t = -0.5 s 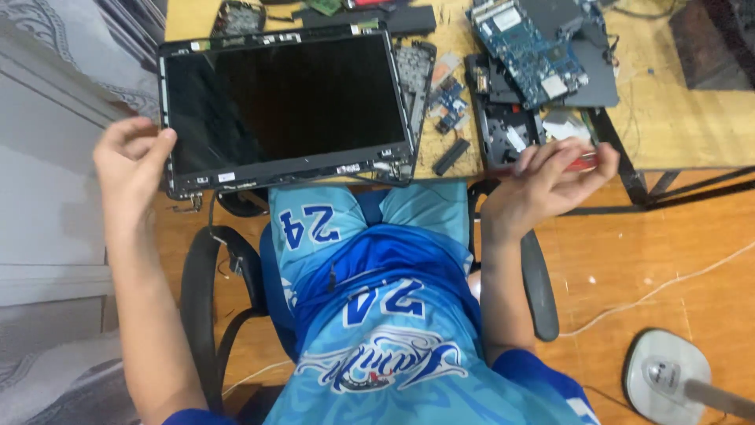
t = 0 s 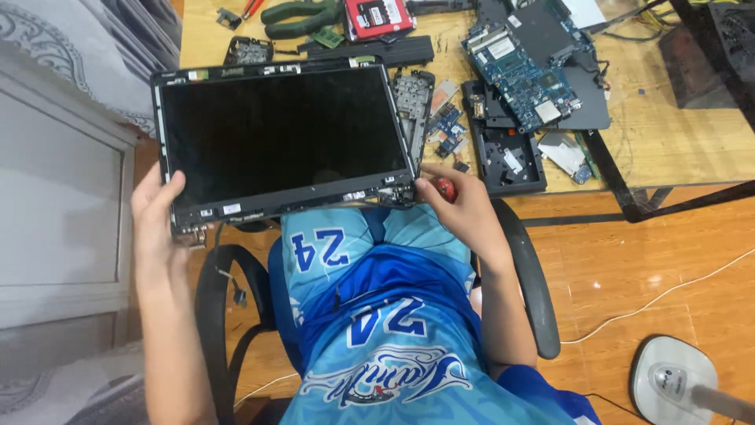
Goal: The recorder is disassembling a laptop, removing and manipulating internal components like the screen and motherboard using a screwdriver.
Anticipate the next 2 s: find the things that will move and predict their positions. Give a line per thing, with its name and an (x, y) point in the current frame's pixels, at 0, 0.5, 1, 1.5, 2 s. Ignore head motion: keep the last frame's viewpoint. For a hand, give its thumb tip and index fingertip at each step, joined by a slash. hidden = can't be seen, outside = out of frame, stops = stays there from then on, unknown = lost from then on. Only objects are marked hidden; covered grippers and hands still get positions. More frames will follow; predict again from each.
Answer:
black laptop screen assembly: (284, 138) (286, 91) outside outside outside
red-handled screwdriver: (445, 189) (462, 160) (479, 59) (464, 66) (450, 79)
black laptop bottom chassis: (409, 112) (409, 112) (409, 112) (409, 112) (324, 115)
left hand: (187, 171)/(196, 158) (159, 141)/(176, 125) (202, 38)/(232, 52) (222, 1)/(241, 4) (231, 46)/(209, 29)
right hand: (419, 183)/(423, 165) (434, 156)/(426, 141) (452, 48)/(448, 39) (465, 19)/(453, 22) (422, 68)/(425, 61)

